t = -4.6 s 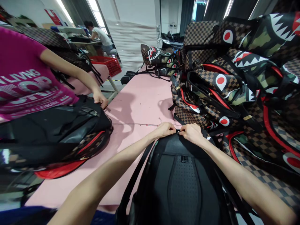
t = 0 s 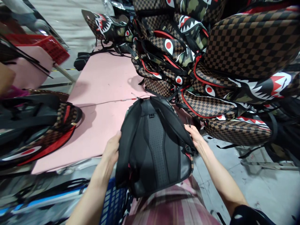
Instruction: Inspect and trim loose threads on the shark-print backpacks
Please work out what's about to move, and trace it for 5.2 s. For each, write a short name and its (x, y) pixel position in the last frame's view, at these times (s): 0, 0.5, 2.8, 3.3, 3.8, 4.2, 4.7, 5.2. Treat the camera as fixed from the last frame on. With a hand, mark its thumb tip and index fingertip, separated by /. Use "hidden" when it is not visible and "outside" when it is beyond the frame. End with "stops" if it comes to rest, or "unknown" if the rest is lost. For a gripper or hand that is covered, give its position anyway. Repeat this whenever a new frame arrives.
checkered shark-print backpack: (156, 146) (157, 147) hidden (152, 160) (158, 152) (159, 149) (163, 149) (159, 156)
small thread snips: (189, 126) (189, 128) hidden (228, 182) (236, 182) (202, 190) (164, 195) (206, 179)
left hand: (125, 133)/(127, 136) (120, 154)/(126, 157) unknown

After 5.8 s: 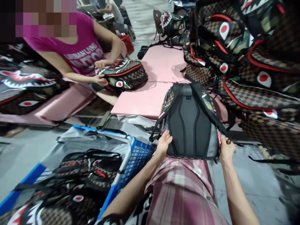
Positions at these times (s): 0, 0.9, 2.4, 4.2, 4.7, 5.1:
checkered shark-print backpack: (190, 122) (189, 122) (185, 121) (190, 120) (187, 128) (187, 130)
small thread snips: (229, 140) (227, 141) hidden hidden (191, 114) (191, 118)
left hand: (172, 135)/(169, 129) (174, 136)/(174, 129) (168, 116)/(170, 118) (184, 96)/(184, 96) (180, 112)/(184, 112) (186, 105)/(184, 107)
right hand: (222, 136)/(223, 142) (220, 137)/(221, 141) (178, 115)/(178, 113) unknown

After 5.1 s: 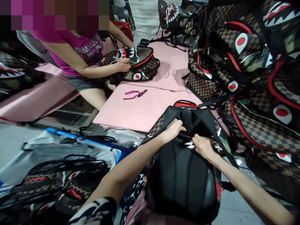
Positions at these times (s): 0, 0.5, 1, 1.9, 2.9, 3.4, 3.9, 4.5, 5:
checkered shark-print backpack: (184, 164) (186, 163) (187, 157) stops
left hand: (185, 130)/(182, 131) (183, 131)/(185, 132) (191, 131)/(190, 132) (183, 128)/(185, 130) (180, 147)/(182, 147) (180, 145)/(182, 145) (178, 138)/(181, 134) (180, 134)/(182, 136) (180, 133)/(182, 136)
right hand: (198, 141)/(194, 144) (196, 142)/(194, 145) (198, 138)/(195, 141) (194, 127)/(193, 128) (196, 140)/(194, 140) (190, 139)/(188, 139) (191, 131)/(189, 131) (191, 136)/(189, 136) (190, 136)/(189, 137)

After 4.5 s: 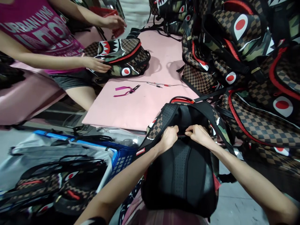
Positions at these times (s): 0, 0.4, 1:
left hand: (175, 131)/(177, 133) (175, 130)/(178, 133) (156, 140)/(160, 134)
right hand: (186, 132)/(185, 132) (186, 132)/(185, 133) (187, 127)/(184, 119)

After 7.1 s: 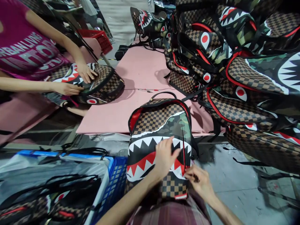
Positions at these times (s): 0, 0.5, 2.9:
small thread snips: (194, 178) (198, 118) hidden
right hand: (187, 173)/(186, 177) (199, 121)/(199, 116) unknown

